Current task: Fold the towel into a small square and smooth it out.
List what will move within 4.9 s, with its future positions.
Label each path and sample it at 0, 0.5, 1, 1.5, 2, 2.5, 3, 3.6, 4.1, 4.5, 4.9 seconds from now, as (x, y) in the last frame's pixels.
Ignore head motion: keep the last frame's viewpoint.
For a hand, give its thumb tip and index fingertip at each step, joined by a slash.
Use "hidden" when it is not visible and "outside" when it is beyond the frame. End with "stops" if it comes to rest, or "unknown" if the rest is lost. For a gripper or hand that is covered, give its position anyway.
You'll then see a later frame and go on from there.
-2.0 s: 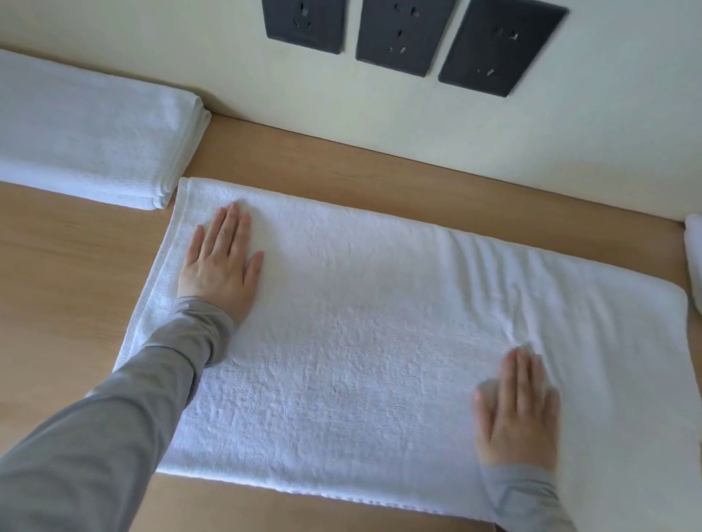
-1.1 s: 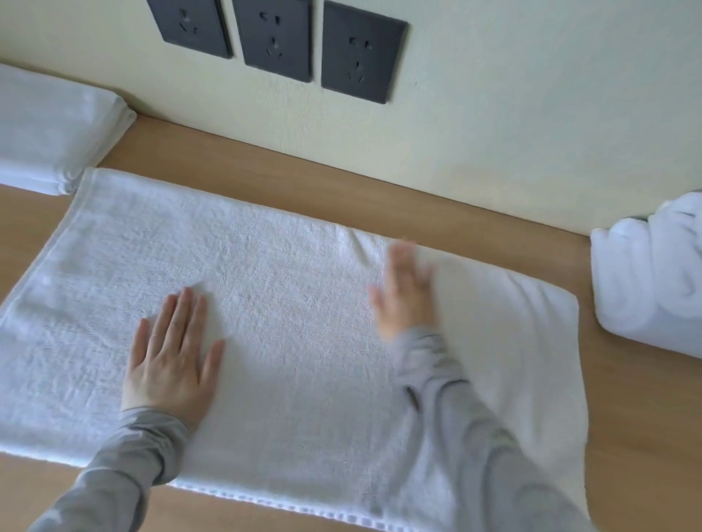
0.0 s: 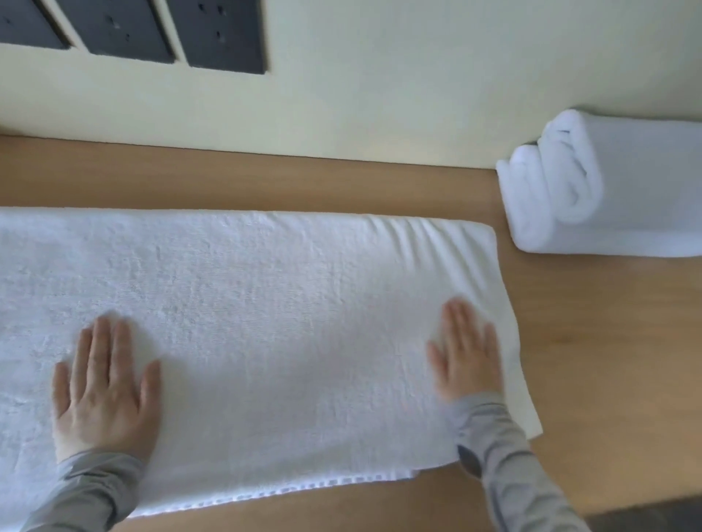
white embossed hotel towel: (208, 351) (208, 351) (242, 353) (219, 345) (225, 343) (233, 339) (266, 341) (278, 348) stops
left hand: (152, 358)/(120, 317) (366, 396)/(337, 347) (388, 356)/(390, 370) (309, 321)/(310, 333) (308, 321)/(304, 334) (307, 321)/(308, 332) (425, 382)/(424, 367) (430, 387)/(394, 345) (425, 393)/(397, 343) stops
right hand: (434, 341)/(447, 307) (510, 385)/(522, 364) (416, 303)/(420, 305) (491, 340)/(493, 332) (500, 328)/(506, 327) (514, 420)/(516, 421) (527, 447)/(535, 449) (510, 281)/(508, 269) (426, 254)/(425, 222) (455, 217)/(455, 201) (379, 245)/(378, 213)

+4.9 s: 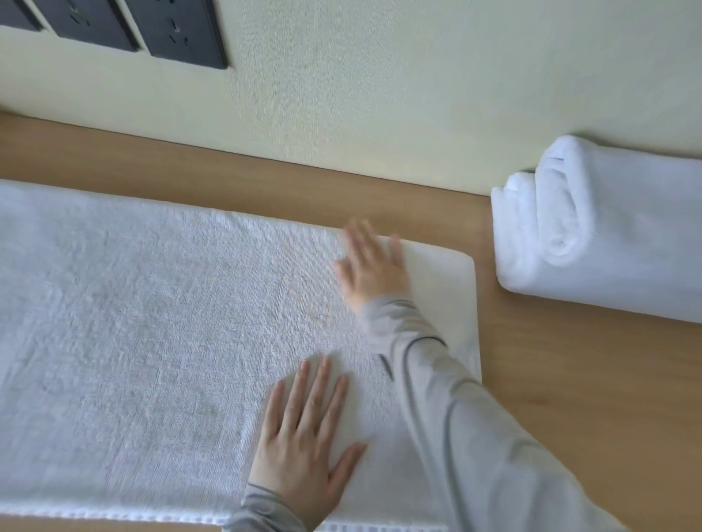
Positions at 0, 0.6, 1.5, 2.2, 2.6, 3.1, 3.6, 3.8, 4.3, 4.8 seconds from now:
white embossed hotel towel: (197, 356) (209, 356) (209, 352) (202, 353) (198, 358) (202, 356) (204, 359) (217, 363) stops
left hand: (357, 439)/(339, 376) outside/(453, 462) (361, 528)/(377, 463) (262, 500)/(326, 478) (273, 523)/(285, 462) (238, 488)/(280, 470) outside/(303, 487) outside/(395, 481) outside/(443, 493) outside/(448, 486)
right hand: (341, 261)/(347, 227) (452, 257)/(458, 248) (471, 499)/(481, 518) (484, 523)/outside outside outside outside (518, 513)/(524, 473) (428, 299)/(436, 267) (449, 350)/(459, 314)

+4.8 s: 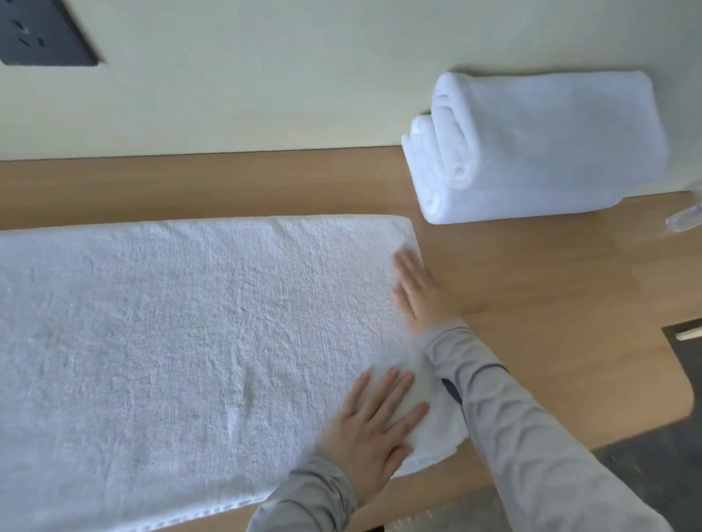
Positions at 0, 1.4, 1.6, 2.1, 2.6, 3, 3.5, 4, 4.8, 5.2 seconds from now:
white embossed hotel towel: (175, 362) (222, 372) (215, 372) (80, 412) outside outside outside outside outside outside
left hand: (406, 445)/(417, 397) (443, 403)/(411, 449) (411, 436)/(346, 456) outside outside outside outside outside outside outside
right hand: (394, 288)/(396, 255) (389, 214)/(373, 198) (368, 184)/(354, 178) (166, 140)/(137, 135) outside outside outside outside outside outside

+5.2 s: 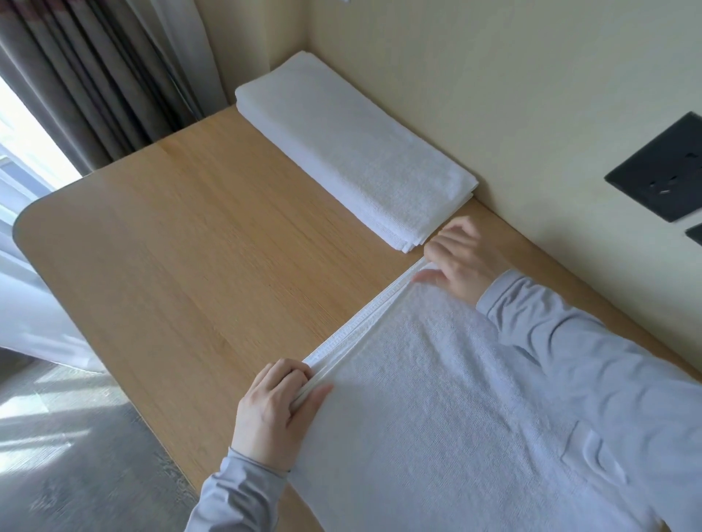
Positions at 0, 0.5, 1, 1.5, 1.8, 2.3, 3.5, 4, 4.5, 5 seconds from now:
white embossed hotel towel: (455, 411) (454, 408) (463, 422) (463, 422) (463, 422) (463, 422) (461, 452) outside outside outside
left hand: (324, 370)/(307, 394) (309, 361)/(295, 385) (403, 413)/(370, 359) (386, 401)/(348, 347) (385, 400)/(341, 347) (387, 401)/(339, 341) (376, 486)/(342, 505) (536, 436)/(477, 415) (556, 508)/(551, 437) outside/(571, 491)
right hand: (406, 273)/(435, 263) (396, 263)/(425, 247) (373, 371)/(358, 338) (461, 291)/(475, 261) (479, 264)/(494, 240) (581, 372)/(578, 318) (530, 329)/(543, 308) outside outside outside

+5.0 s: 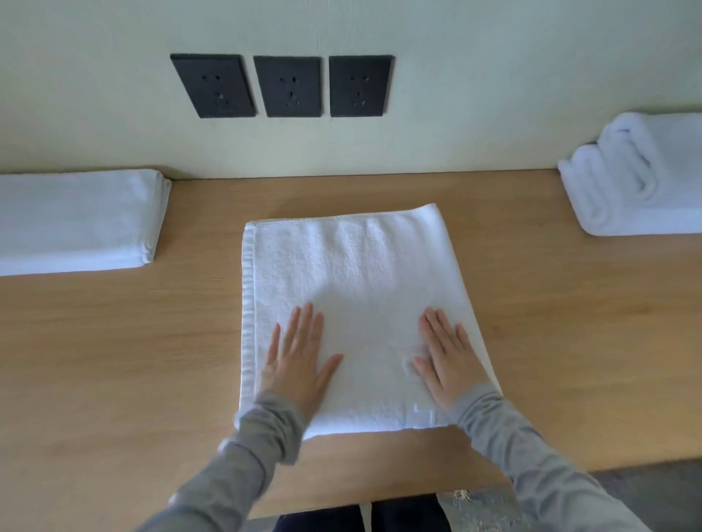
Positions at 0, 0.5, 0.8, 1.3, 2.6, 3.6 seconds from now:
white embossed hotel towel: (356, 318) (356, 318) (362, 323) (368, 293) (354, 296) (354, 296)
left hand: (335, 353)/(316, 306) (337, 437)/(324, 359) (272, 483)/(284, 387) (251, 278)/(246, 265) (370, 264)/(357, 249) (292, 268)/(269, 235)
right hand: (415, 351)/(424, 311) (433, 431)/(434, 364) (479, 440)/(452, 378) (481, 259)/(494, 233) (373, 262)/(376, 245) (420, 256)/(427, 226)

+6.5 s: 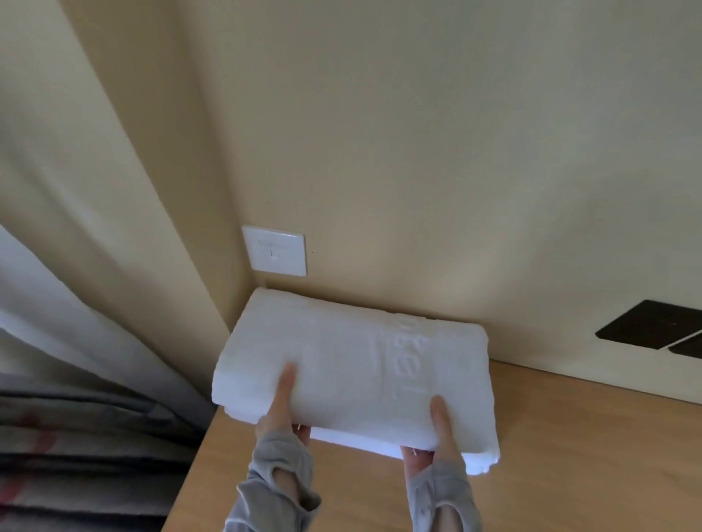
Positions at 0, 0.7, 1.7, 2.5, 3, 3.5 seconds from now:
white embossed hotel towel: hidden (358, 368) (368, 371) (370, 376) (366, 373) (366, 373)

